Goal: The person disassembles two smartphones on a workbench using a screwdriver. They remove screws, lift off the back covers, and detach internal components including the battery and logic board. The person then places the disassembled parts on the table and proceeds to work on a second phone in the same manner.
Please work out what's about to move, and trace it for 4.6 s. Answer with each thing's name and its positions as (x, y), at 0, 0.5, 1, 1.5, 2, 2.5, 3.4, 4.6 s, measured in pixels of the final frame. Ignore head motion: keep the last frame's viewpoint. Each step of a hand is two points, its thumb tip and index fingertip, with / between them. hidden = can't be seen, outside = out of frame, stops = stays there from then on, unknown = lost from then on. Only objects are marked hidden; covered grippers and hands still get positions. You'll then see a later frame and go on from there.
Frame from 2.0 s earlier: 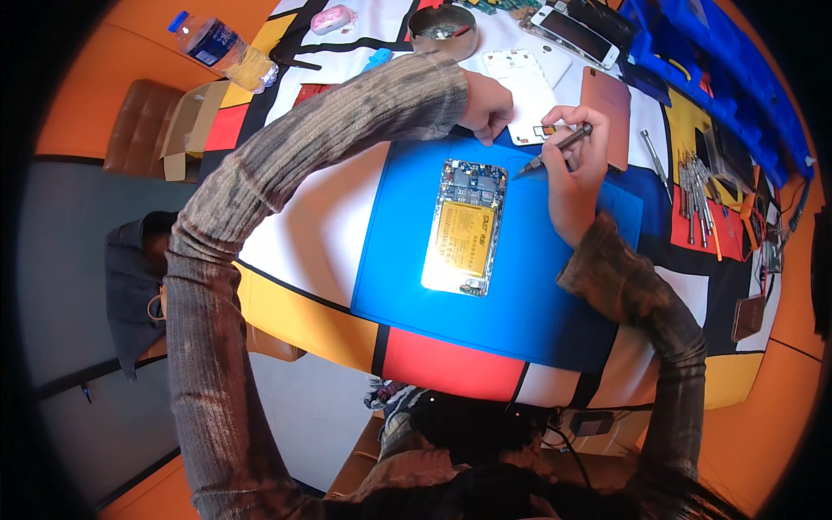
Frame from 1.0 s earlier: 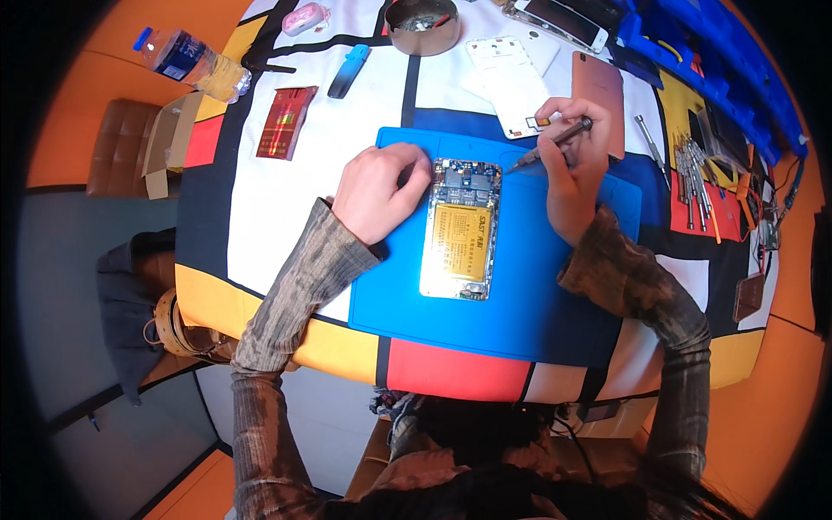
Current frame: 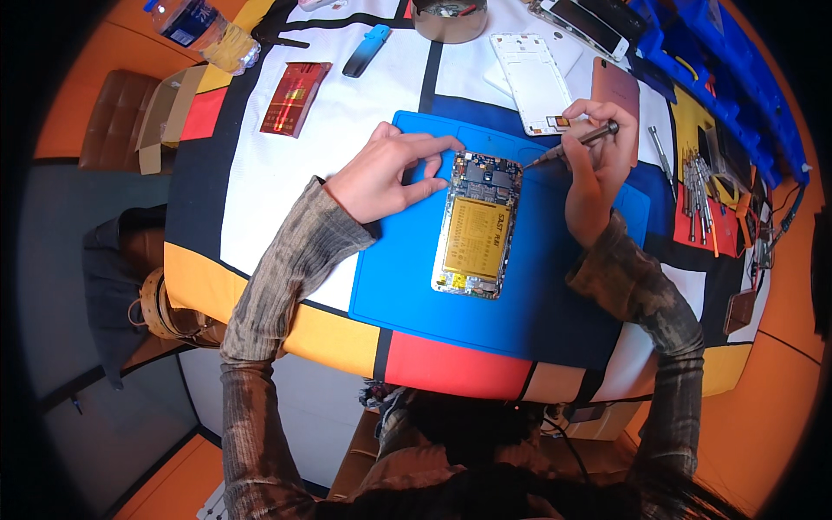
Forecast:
silver precision screwdriver: (569, 146) (572, 149) (546, 161) (543, 164) (542, 164) (537, 169) (541, 163) (543, 159)
opened smartphone with exposed circuit board: (477, 226) (499, 258) stops
yellow phone battery: (476, 239) (496, 271) stops
left hand: (443, 189)/(457, 153) (481, 232)/(490, 190) (474, 206)/(490, 185) (471, 205)/(485, 188) (470, 202)/(483, 186) (470, 204)/(485, 187) (476, 194)/(483, 181) (485, 190)/(488, 182)
right hand: (567, 137)/(592, 113) (568, 137)/(593, 112) (537, 154)/(554, 133) (530, 156)/(550, 135) (512, 156)/(535, 140) (515, 163)/(531, 158) (519, 159)/(544, 141) (524, 166)/(552, 142)

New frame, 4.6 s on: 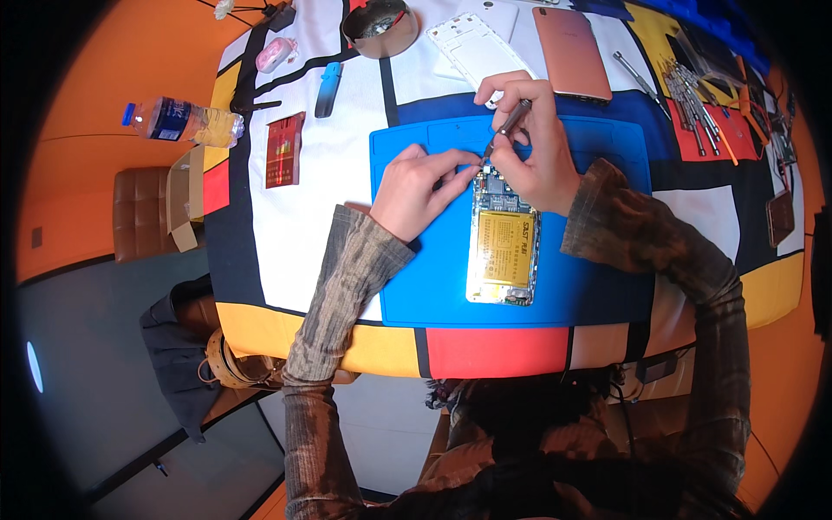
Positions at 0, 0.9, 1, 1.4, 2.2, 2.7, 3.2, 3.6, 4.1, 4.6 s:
silver precision screwdriver: (506, 127) (519, 127) (518, 129) (518, 136) (517, 137) (538, 152) (525, 161) (529, 154) (507, 146) (511, 144)
left hand: (473, 176)/(474, 167) (461, 142)/(451, 138) (462, 142)/(453, 136) (458, 139)/(450, 131) (461, 165)/(467, 145) (464, 227)/(481, 152) (470, 234)/(481, 159) (471, 226)/(478, 158) (472, 218)/(482, 168) (472, 217)/(482, 166)
right hand: (494, 142)/(503, 109) (507, 146)/(510, 110) (508, 146)/(510, 112) (507, 147)/(510, 120) (505, 146)/(512, 135) (519, 151)/(536, 139) (514, 162)/(532, 152) (515, 153)/(533, 141) (499, 149)/(506, 126) (501, 154)/(503, 130)

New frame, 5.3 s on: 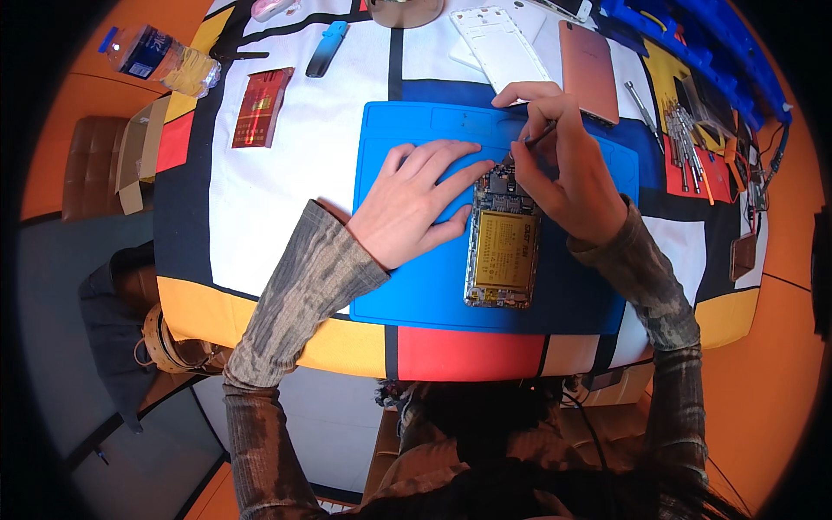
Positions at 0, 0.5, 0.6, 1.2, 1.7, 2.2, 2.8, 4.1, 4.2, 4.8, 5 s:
silver precision screwdriver: (533, 142) (533, 141) (537, 137) (542, 123) (537, 118) (534, 120) (540, 123) (534, 171) (534, 172) (518, 183) (517, 187)
left hand: (459, 208)/(486, 165) (460, 205)/(485, 166) (460, 203)/(484, 164) (471, 174)/(475, 160) (467, 170)/(475, 161) (466, 166)/(470, 158) (435, 130)/(440, 119) (439, 166)/(455, 156) stops
right hand: (513, 154)/(523, 116) (523, 150)/(533, 121) (528, 141)/(543, 113) (537, 114)/(557, 96) (528, 108)/(550, 93) (528, 107)/(549, 91) (535, 113)/(553, 94) (519, 181)/(540, 153) (518, 182)/(539, 155) (491, 182)/(504, 168) (493, 180)/(505, 167)

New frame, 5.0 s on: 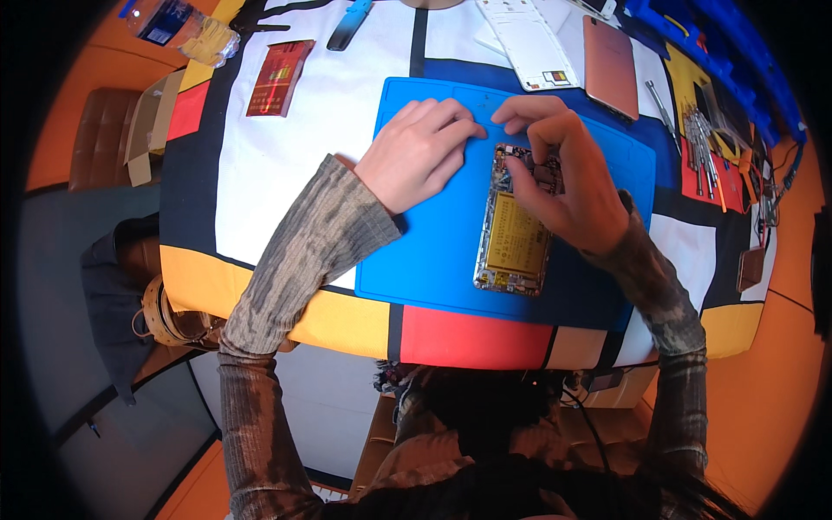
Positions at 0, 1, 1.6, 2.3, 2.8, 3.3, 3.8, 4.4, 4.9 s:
silver precision screwdriver: (537, 169) (537, 150) (527, 143) (524, 144) (533, 145) (541, 146) (568, 127) (561, 114) (561, 113)
yellow phone battery: (516, 234) (519, 235) (523, 237) (468, 7) (504, 46) (492, 49) stops
left hand: (460, 146)/(473, 135) (500, 272)/(500, 214) (488, 249)/(503, 220) (431, 21)/(435, 4) (467, 66)/(489, 34) (469, 168)/(474, 151) (482, 181)/(485, 170) (478, 166)/(486, 159) (478, 173)/(482, 169)
right hand: (512, 162)/(526, 147) (518, 152)/(519, 135) (509, 145)/(507, 113) (503, 152)/(505, 107) (507, 150)/(508, 109) (524, 160)/(535, 143) (550, 128)/(581, 114) (553, 109)/(581, 97) (554, 102)/(579, 93)

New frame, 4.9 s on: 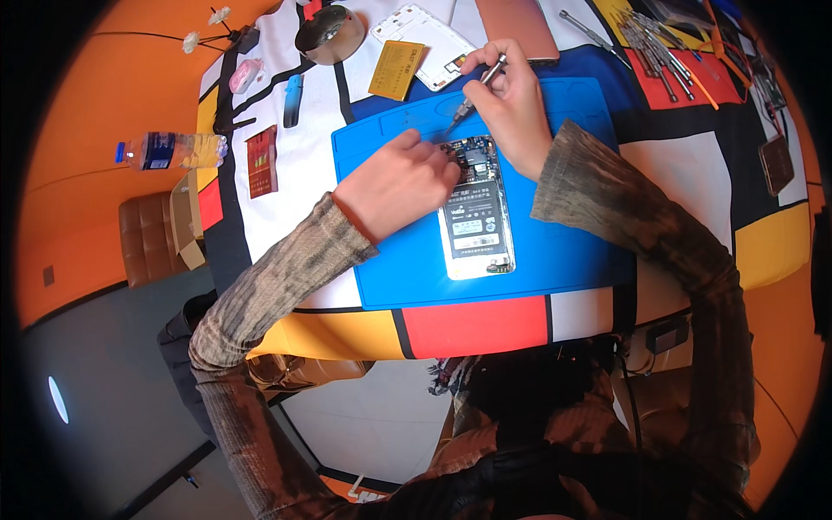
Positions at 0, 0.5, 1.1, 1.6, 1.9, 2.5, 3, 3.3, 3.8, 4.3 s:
silver precision screwdriver: (476, 94) (475, 93) (475, 95) (481, 92) (488, 91) (491, 86) (471, 116) (466, 120) (463, 133) (442, 125)
opened smartphone with exposed circuit board: (474, 207) (474, 207) (474, 207) (474, 207) (475, 209) (458, 197) (455, 185) stops
left hand: (429, 180)/(430, 176) (427, 176)/(428, 169) (414, 165)/(406, 151) (376, 136)/(383, 115) (429, 197)/(497, 170) (429, 216)/(452, 145) (465, 218)/(434, 156) stops
right hand: (466, 88)/(481, 66) (463, 82)/(479, 65) (465, 81)/(480, 65) (469, 78)/(489, 60) (480, 72)/(500, 57) (483, 71)/(504, 54) (475, 95)/(473, 83) (472, 106)/(465, 95) (448, 129)/(445, 113) (439, 129)/(429, 111)

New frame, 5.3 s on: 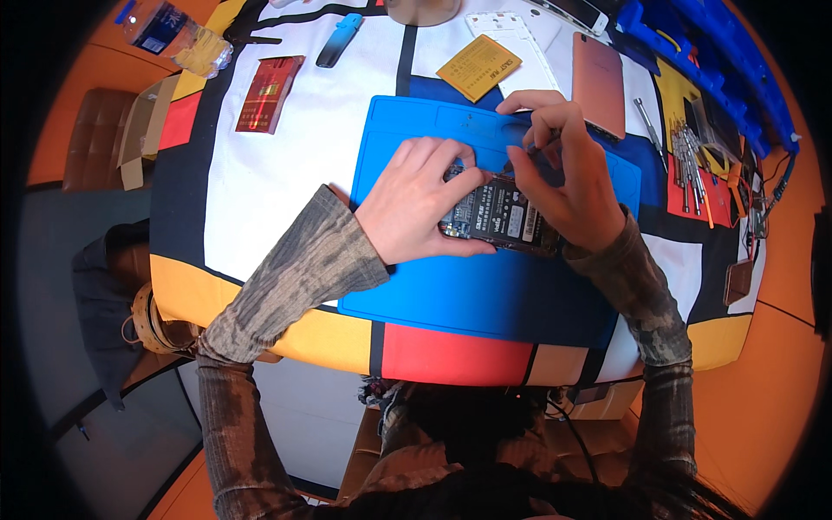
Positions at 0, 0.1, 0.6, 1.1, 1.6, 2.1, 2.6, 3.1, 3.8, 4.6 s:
silver precision screwdriver: (532, 151) (531, 151) (534, 154) (551, 138) (560, 129) stops
right hand: (513, 157)/(525, 124) (517, 156)/(526, 121) (522, 156)/(527, 122) (538, 136)/(567, 120) (558, 116)/(581, 109) (559, 112)/(574, 105) stops

